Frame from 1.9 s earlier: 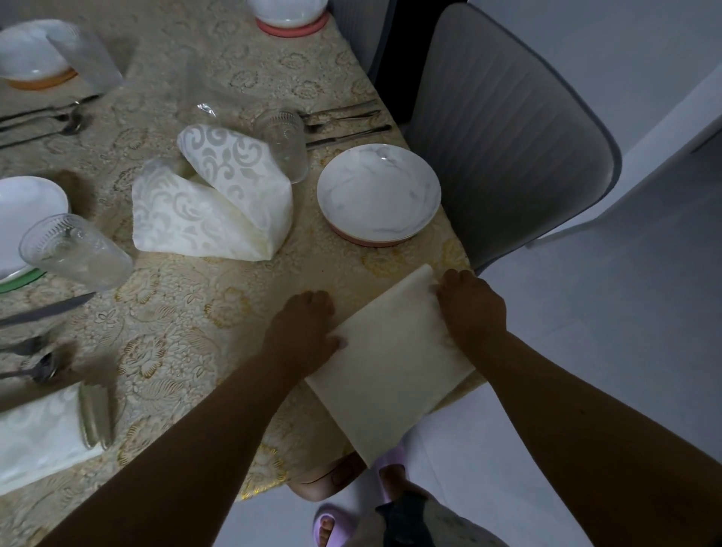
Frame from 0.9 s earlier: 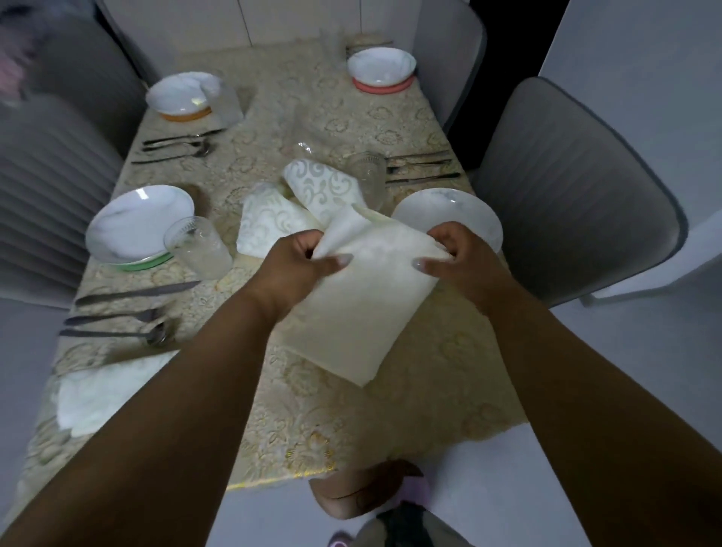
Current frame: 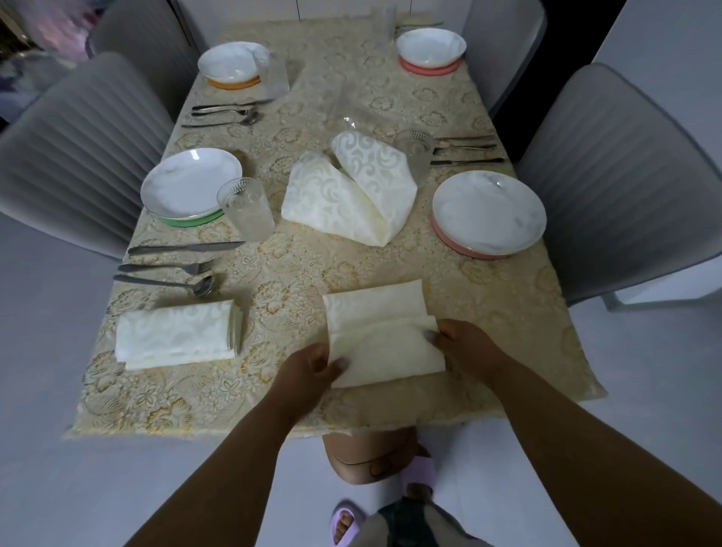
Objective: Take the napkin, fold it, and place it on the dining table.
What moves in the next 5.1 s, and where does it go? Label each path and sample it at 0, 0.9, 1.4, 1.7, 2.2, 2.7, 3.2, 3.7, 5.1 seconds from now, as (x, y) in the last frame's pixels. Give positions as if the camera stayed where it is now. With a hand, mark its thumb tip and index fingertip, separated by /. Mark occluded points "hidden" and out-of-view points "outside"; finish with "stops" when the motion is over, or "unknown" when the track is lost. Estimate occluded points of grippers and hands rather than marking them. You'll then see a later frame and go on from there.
folded cream napkin: (381, 335) (378, 330) (376, 323) (377, 332) (375, 325) (375, 310) (388, 302) (375, 295) (138, 317)
left hand: (349, 359)/(340, 371) (384, 384)/(395, 359) (389, 401)/(389, 356) (373, 394)/(363, 352) (346, 363)/(346, 338) (330, 303)/(320, 317) (385, 326)/(377, 304) (371, 315)/(362, 295) (115, 298)/(108, 297)
right hand: (424, 331)/(442, 345) (422, 346)/(440, 354) (373, 357)/(369, 332) (394, 397)/(396, 342) (420, 354)/(406, 335) (411, 290)/(422, 299) (407, 285)/(421, 285) (375, 312)/(384, 297) (201, 292)/(216, 296)

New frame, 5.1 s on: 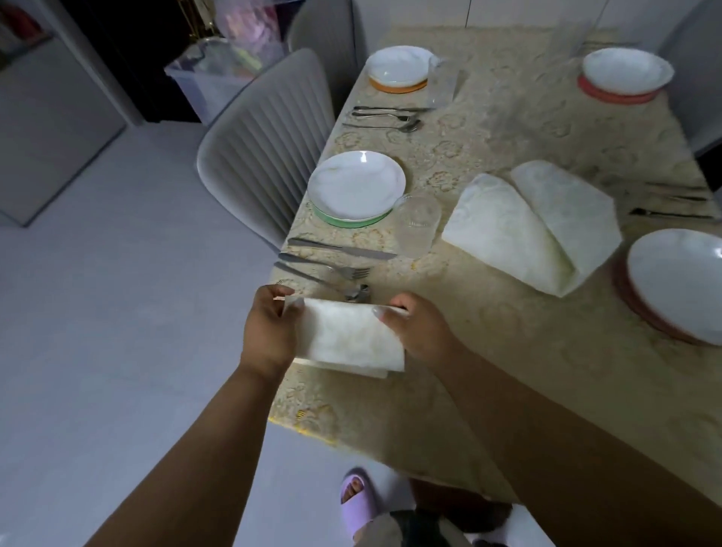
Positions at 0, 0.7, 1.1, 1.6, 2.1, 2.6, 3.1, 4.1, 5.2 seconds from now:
cream patterned napkin: (504, 231) (504, 231) (504, 231) (504, 231) (504, 231) (504, 231) (540, 259) (515, 286) (514, 343)
cream patterned napkin: (570, 209) (570, 209) (570, 209) (570, 209) (570, 209) (560, 195) (520, 200) (552, 214) (569, 190)
left hand: (298, 296)/(291, 293) (343, 339)/(339, 316) (337, 331)/(331, 313) (332, 322)/(326, 301) (347, 309)/(339, 276) (481, 254)/(465, 232) (550, 224)/(517, 235) (544, 244)/(471, 241) (509, 357)/(494, 346)
right hand: (374, 308)/(385, 314) (362, 327)/(374, 317) (352, 323)/(374, 316) (354, 324)/(378, 318) (369, 314)/(387, 299) (552, 223)/(587, 206) (544, 294)/(535, 301) (631, 218)/(578, 238) (544, 178)/(548, 149)

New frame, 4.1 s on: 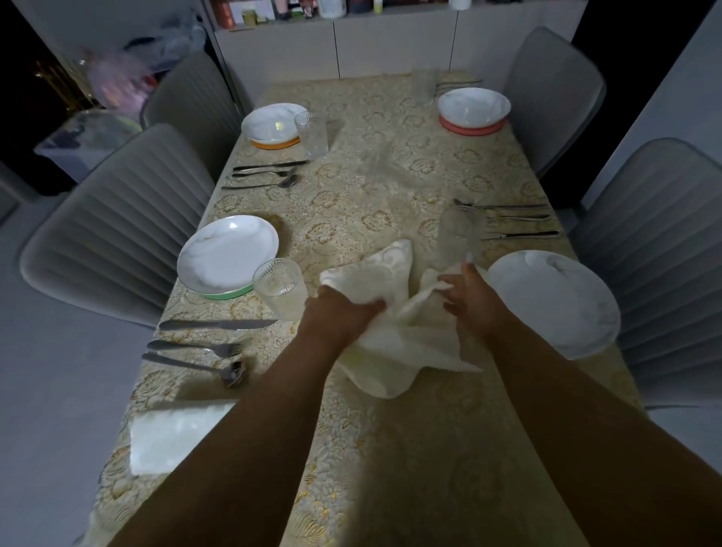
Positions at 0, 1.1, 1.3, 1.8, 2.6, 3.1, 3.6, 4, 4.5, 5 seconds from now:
cream patterned napkin: (389, 333) (398, 390) (396, 382) (420, 350) (410, 328) (409, 212) (541, 264) (467, 424) (459, 424) (443, 409)
cream patterned napkin: (384, 271) (377, 255) (353, 264) (374, 285) stops
left hand: (387, 297)/(333, 300) (382, 415)/(372, 402) (386, 384)/(377, 375) (410, 360)/(404, 358) (394, 294)/(385, 312) (326, 151)/(323, 177) (329, 241)/(367, 237) (305, 481)/(311, 503) (284, 517)/(286, 522) (278, 499)/(277, 507)
right hand: (463, 257)/(433, 277) (380, 232)/(382, 203) (373, 255)/(378, 230) (424, 293)/(424, 296) (484, 325)/(483, 324) (572, 187)/(565, 128) outside outside/(716, 455) (652, 477)/(643, 451) (584, 407)/(608, 376)

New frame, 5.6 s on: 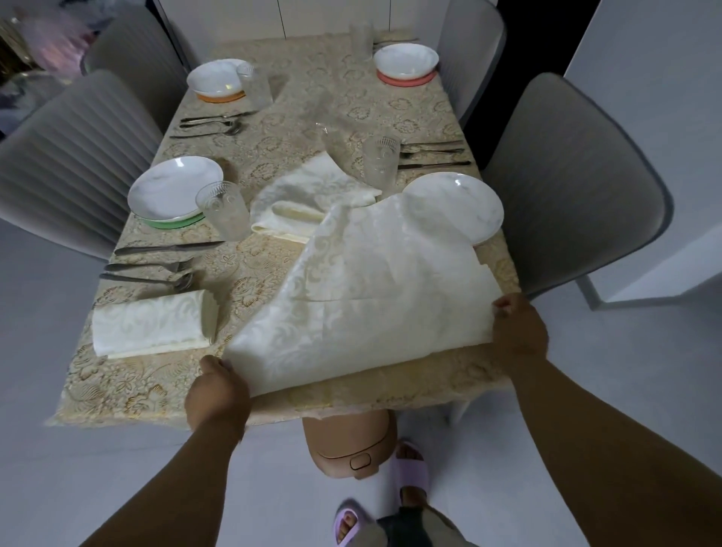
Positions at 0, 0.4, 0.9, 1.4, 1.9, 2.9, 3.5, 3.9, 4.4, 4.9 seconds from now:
left hand: (220, 362)/(218, 373) (254, 349)/(240, 367) (244, 368)/(239, 371) (272, 331)/(282, 333) (279, 307)/(278, 318) (276, 289)/(286, 297) (253, 314)/(232, 313) (265, 353)/(248, 364) (237, 371)/(234, 377) (232, 381)/(233, 384)
right hand: (504, 307)/(499, 304) (482, 299)/(491, 287) (428, 294)/(433, 289) (341, 305)/(346, 306) (321, 310)/(328, 304) (316, 304)/(327, 308) (308, 316)/(315, 306) (295, 321)/(303, 313) (294, 314)/(299, 309) (298, 306)/(302, 301)

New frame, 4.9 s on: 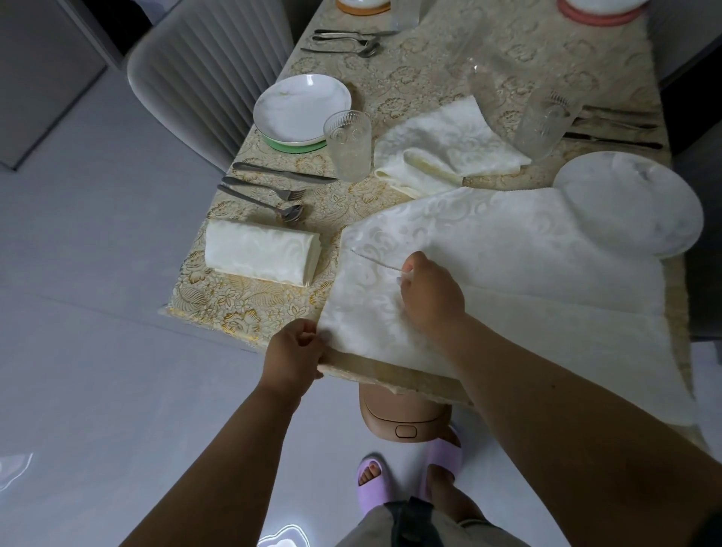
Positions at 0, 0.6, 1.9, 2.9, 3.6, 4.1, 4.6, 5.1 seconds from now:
cream patterned napkin: (502, 291) (500, 300) (478, 288) (497, 299) (481, 330) (477, 334) stops
left hand: (324, 331)/(325, 334) (318, 337)/(319, 337) (319, 298)/(307, 301) (450, 234)/(470, 181) (364, 337)/(364, 332) (335, 356)/(351, 353) (328, 364)/(349, 365) (387, 355)/(378, 335)
right hand: (405, 273)/(410, 268) (415, 294)/(412, 294) (496, 282)/(512, 286) (514, 236)/(524, 241) (599, 346)/(595, 345) (662, 398)/(662, 385) (662, 427)/(646, 412) (623, 394)/(614, 374)

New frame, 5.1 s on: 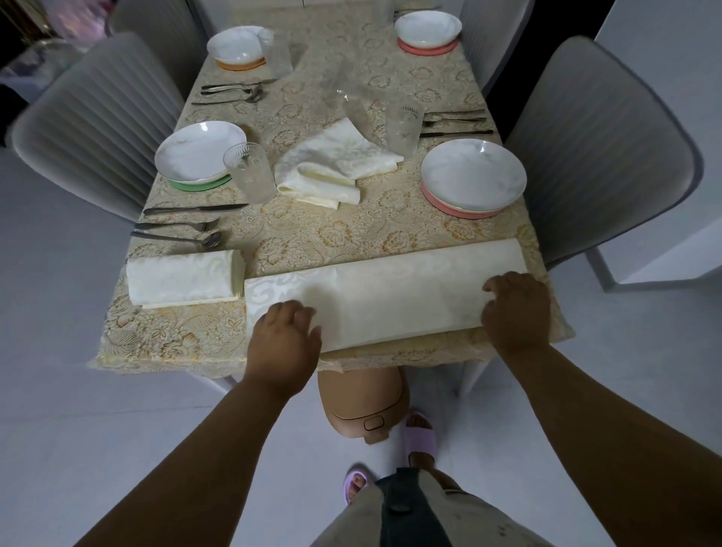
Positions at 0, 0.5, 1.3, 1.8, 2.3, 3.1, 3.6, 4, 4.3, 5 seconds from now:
cream patterned napkin: (389, 297) (398, 296) (399, 297) (427, 289) (446, 277) (428, 272) (441, 291) (444, 290) (450, 292) (460, 298)
left hand: (317, 328)/(309, 319) (354, 330)/(344, 295) (277, 326)/(250, 337) (351, 254)/(326, 271) (422, 246)/(421, 252) (449, 294)/(452, 298) (409, 247)/(404, 236) (421, 259)/(417, 249) (407, 254)/(395, 261) (466, 256)/(453, 235)
right hand: (503, 306)/(493, 293) (359, 305)/(362, 271) (337, 318)/(344, 277) (345, 300)/(353, 282) (444, 244)/(409, 261) (435, 247)/(463, 254) (475, 270)/(495, 268) (486, 274)/(497, 277) (515, 273)/(521, 284) (526, 273)/(530, 281)

